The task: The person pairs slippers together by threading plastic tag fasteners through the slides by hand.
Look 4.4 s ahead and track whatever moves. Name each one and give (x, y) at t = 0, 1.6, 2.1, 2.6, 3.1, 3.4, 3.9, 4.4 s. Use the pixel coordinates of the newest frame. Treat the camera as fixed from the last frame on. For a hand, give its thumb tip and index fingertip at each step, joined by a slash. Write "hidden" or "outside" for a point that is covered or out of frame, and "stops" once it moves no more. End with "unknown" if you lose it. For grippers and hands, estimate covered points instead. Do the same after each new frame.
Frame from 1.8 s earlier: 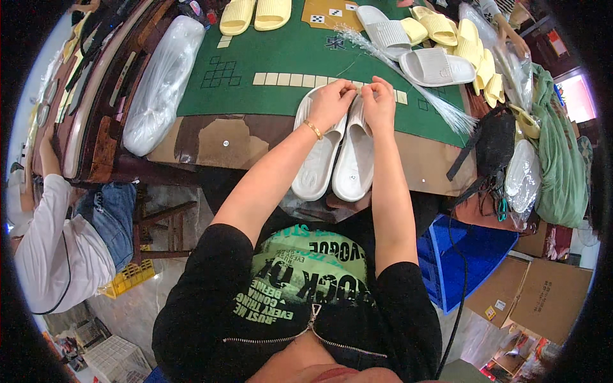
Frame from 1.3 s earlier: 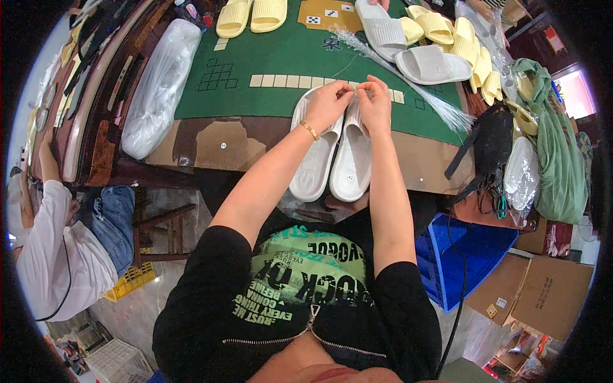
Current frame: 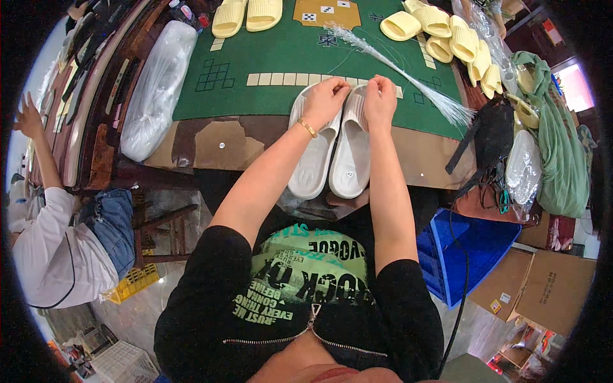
white slide slipper: (312, 150) (293, 157) (287, 162) (186, 122) (177, 109) (177, 109) (177, 109) hidden
white slide slipper: (351, 147) (358, 157) (339, 158) (225, 108) (223, 103) (223, 103) (223, 103) hidden
white slide slipper: hidden hidden (458, 28) (458, 28) (377, 48) (381, 47) outside (338, 96)
white slide slipper: hidden hidden (431, 11) (431, 11) (431, 11) (431, 11) (432, 69) (360, 150)
left hand: (348, 89)/(347, 87) (346, 105)/(333, 102) (326, 138)/(344, 111) (218, 82)/(229, 57) (309, 112)/(306, 98) (313, 113)/(311, 101) (315, 109)/(312, 97) (288, 91)/(289, 81)
right hand: (370, 82)/(370, 80) (410, 88)/(403, 85) (389, 95)/(384, 92) (383, 94)/(379, 92) (406, 81)/(425, 83) (406, 64)/(407, 66) (506, 19)/(504, 15) (396, 51)/(383, 52)

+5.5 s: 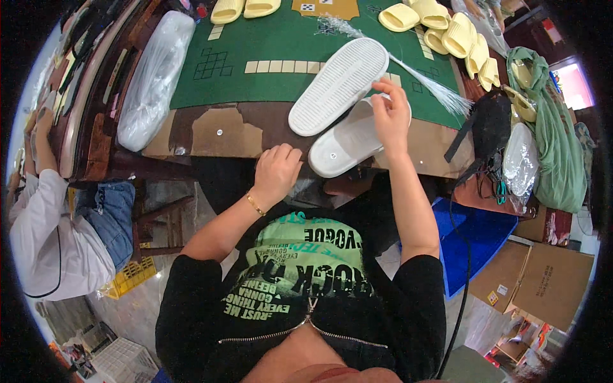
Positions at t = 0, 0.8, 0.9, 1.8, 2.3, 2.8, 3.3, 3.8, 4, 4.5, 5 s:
white slide slipper: (338, 86) (338, 86) (341, 84) (335, 82) (309, 113) (308, 117) (309, 132) stops
white slide slipper: (356, 137) (356, 137) (356, 137) (369, 138) (362, 129) (360, 129) (360, 136) stops
left hand: (299, 164)/(298, 157) (292, 121)/(289, 100) (301, 126)/(297, 101) (310, 102)/(303, 89) (274, 124)/(267, 102) (332, 87)/(324, 72) (335, 70)/(328, 56) (328, 70)/(328, 70) (331, 75)/(331, 74) (329, 75)/(330, 74) (334, 77)/(336, 76)
right hand: (377, 96)/(376, 86) (390, 56)/(382, 54) (436, 22)/(430, 19) (395, 132)/(402, 107) (380, 121)/(382, 93) (359, 73)/(361, 67) (342, 71)/(342, 69) (347, 76)/(348, 72) (344, 78)/(345, 75) stops

